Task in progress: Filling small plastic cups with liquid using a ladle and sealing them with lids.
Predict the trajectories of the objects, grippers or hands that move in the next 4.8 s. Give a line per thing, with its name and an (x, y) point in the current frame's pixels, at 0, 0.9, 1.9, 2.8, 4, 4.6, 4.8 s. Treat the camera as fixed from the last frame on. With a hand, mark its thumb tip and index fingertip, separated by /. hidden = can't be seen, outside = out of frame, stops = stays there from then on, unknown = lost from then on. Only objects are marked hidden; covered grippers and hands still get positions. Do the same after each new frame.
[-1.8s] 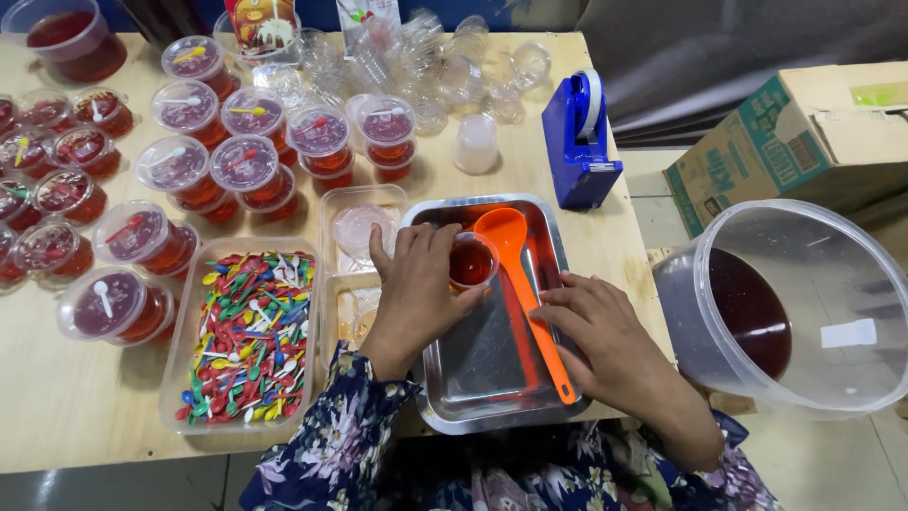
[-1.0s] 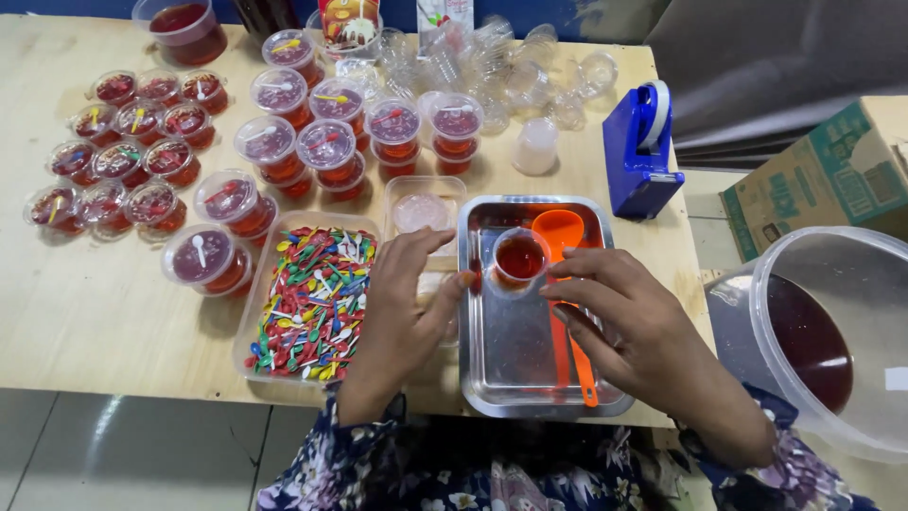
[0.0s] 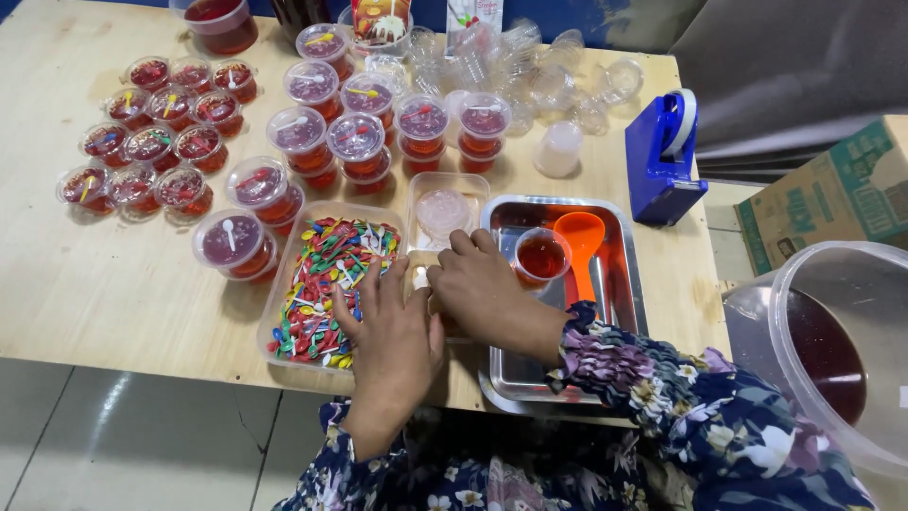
clear round plastic lid: (478, 277) (534, 214) (542, 248) stops
left hand: (434, 323)/(425, 298) (487, 247)/(486, 205) (531, 244)/(526, 211) (532, 254)/(533, 219) (526, 243)/(525, 218) (533, 256)/(535, 221) (541, 262)/(540, 223)
right hand: (432, 305)/(440, 282) (555, 210)/(551, 189) (561, 240)/(556, 228) (561, 240)/(555, 228) (554, 251)/(568, 252) (557, 239)/(565, 238) (556, 232)/(562, 230)

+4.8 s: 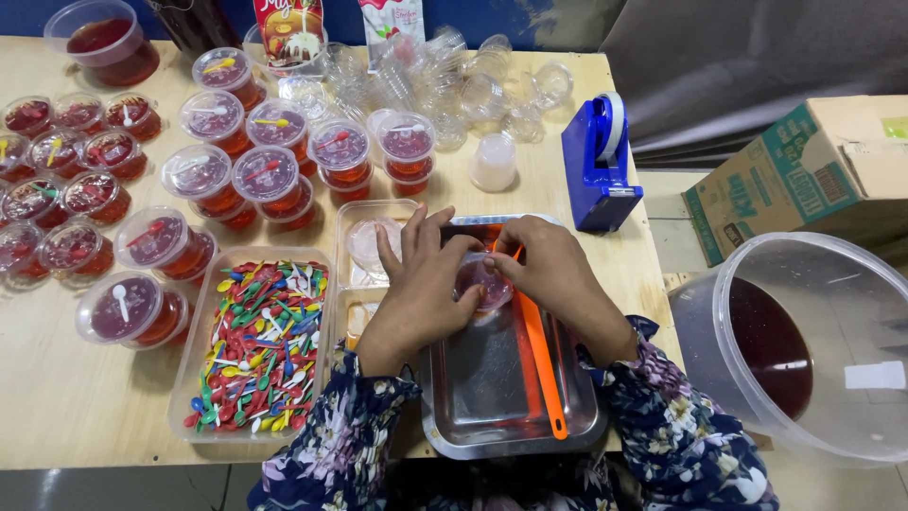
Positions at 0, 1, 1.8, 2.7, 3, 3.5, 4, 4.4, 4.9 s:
left hand: (482, 293)/(477, 251) (473, 281)/(465, 256) (471, 275)/(461, 259) (478, 290)/(454, 268) (473, 278)/(463, 255) (473, 284)/(459, 262) (478, 286)/(465, 244) (381, 279)/(379, 245) (271, 351)/(261, 324)
right hand: (494, 260)/(501, 257) (498, 271)/(506, 267) (502, 274)/(502, 267) (496, 262)/(499, 256) (500, 268)/(508, 262) (496, 269)/(504, 262) (493, 262)/(500, 259) (443, 265)/(448, 256) (296, 317)/(303, 325)

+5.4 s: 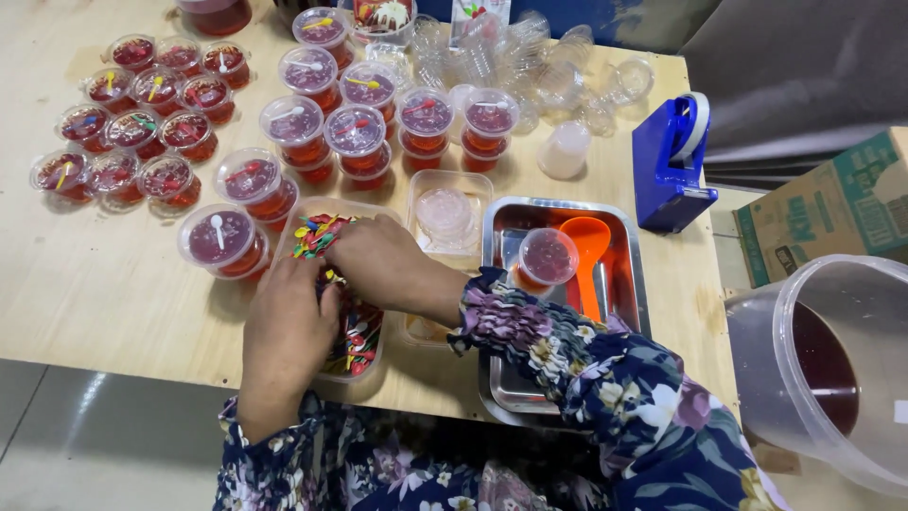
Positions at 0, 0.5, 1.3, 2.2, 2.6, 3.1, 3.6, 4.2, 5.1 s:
tiny blue plastic spoon: hidden hidden (549, 214) (552, 207) (539, 217) hidden hidden hidden (542, 247)
left hand: (334, 288)/(325, 264) (477, 237)/(482, 225) (546, 229)/(551, 216) (552, 209)/(551, 210) (516, 208)/(513, 203) (483, 199)/(484, 208) (468, 211)/(468, 211) (473, 216)/(478, 210) (468, 191)/(478, 167)
right hand: (353, 266)/(349, 270) (479, 228)/(468, 214) (559, 215)/(553, 204) (564, 214)/(557, 202) (572, 218)/(564, 210) (561, 244)/(556, 239) (553, 251)/(543, 246) (559, 263)/(539, 254) (717, 170)/(721, 164)

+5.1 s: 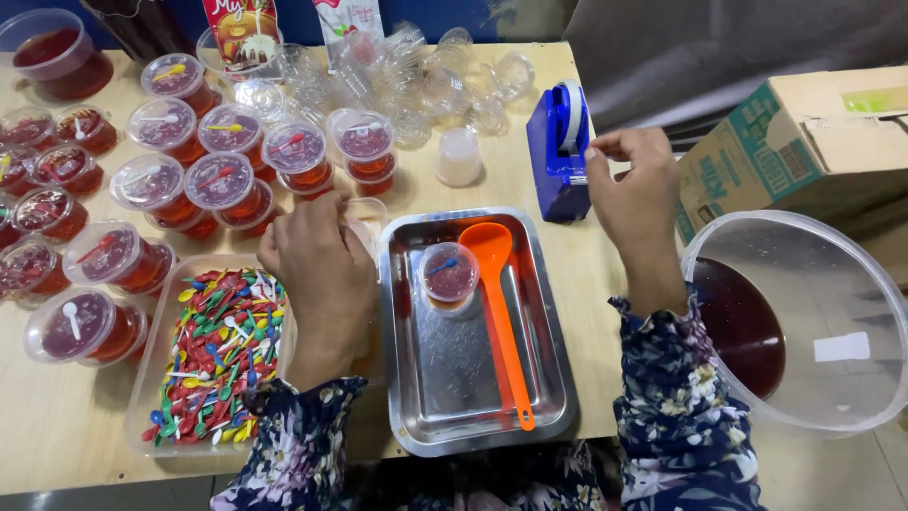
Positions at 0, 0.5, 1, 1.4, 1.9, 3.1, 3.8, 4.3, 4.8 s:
small piece of clear tape: hidden (578, 170) (580, 168) (579, 177) (585, 187) (543, 198) (430, 205) (430, 211) (439, 220)
left hand: (342, 226)/(345, 200) (557, 198)/(563, 177) (577, 196)/(574, 181) (580, 202)/(577, 185) (595, 212)/(589, 193) (512, 233)/(517, 201) (441, 220)/(442, 213) (428, 224)/(428, 225) (428, 232)/(427, 229)
right hand: (591, 157)/(592, 151) (587, 166)/(581, 165) (585, 167)/(584, 167) (591, 178)/(591, 179) (580, 190)/(581, 193) (540, 200)/(543, 196) (435, 213)/(435, 211) (437, 201)/(436, 198) (455, 207)/(456, 208)

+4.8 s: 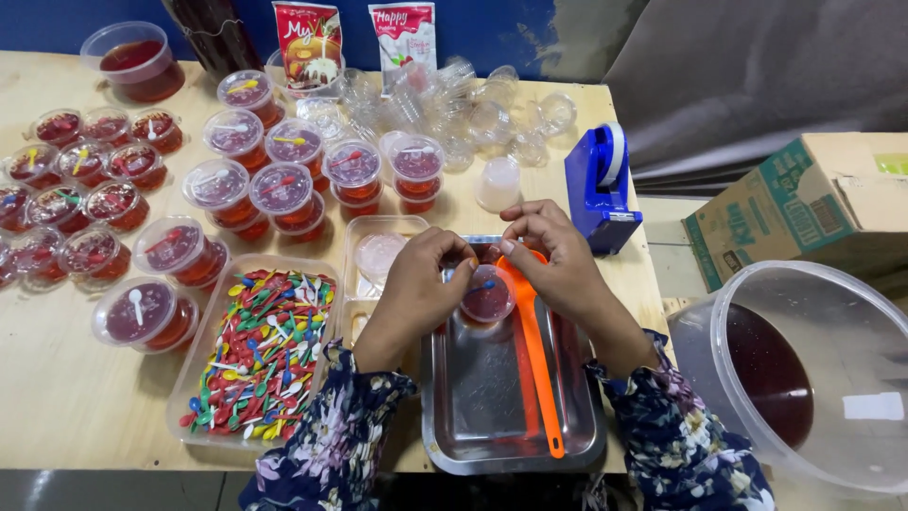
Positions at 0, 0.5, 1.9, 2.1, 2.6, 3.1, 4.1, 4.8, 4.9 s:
small piece of clear tape: (485, 253) (478, 273) hidden hidden hidden hidden hidden hidden hidden
left hand: (473, 263)/(472, 260) (471, 275)/(471, 248) (471, 282)/(473, 246) (470, 275)/(469, 245) (475, 282)/(472, 251) (480, 296)/(480, 236) (474, 278)/(476, 235) (477, 282)/(478, 235) (481, 293)/(484, 237)
right hand: (503, 243)/(503, 243) (485, 280)/(491, 282) (491, 276)/(494, 265) (488, 292)/(493, 278) (490, 304)/(496, 295) (485, 278)/(492, 271) (488, 288)/(494, 282) (491, 277)/(501, 268) (490, 275)/(497, 269)

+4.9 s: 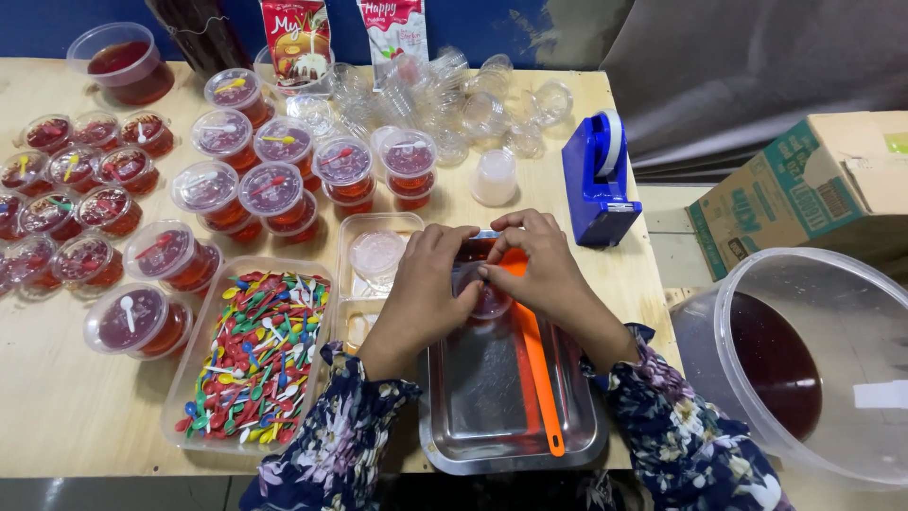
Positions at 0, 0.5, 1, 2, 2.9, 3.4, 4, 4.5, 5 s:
small clear cup of red liquid: (485, 298) (484, 297) (484, 297) (483, 300) (481, 303) (472, 194) (454, 194) (459, 190) (461, 190)
clear round plastic lid: (485, 291) (484, 290) (484, 290) (482, 291) (482, 293) (472, 188) (454, 187) (459, 183) (461, 182)
tiny blue plastic spoon: (481, 280) (482, 279) (483, 278) (480, 283) (478, 287) (467, 180) (450, 178) (456, 180) (460, 173)
left hand: (477, 289)/(478, 231) (479, 292)/(478, 238) (464, 267)/(465, 232) (454, 264)/(464, 243) (466, 311)/(460, 265) (455, 205)/(436, 168) (454, 188)/(447, 173) (464, 194)/(459, 181) (459, 192)/(463, 176)
right hand: (486, 270)/(493, 264) (481, 274)/(489, 269) (493, 276)/(499, 267) (504, 274)/(500, 257) (498, 279)/(491, 267) (491, 177)/(485, 164) (469, 175)/(468, 170) (476, 178)/(473, 170) (478, 171)/(477, 162)

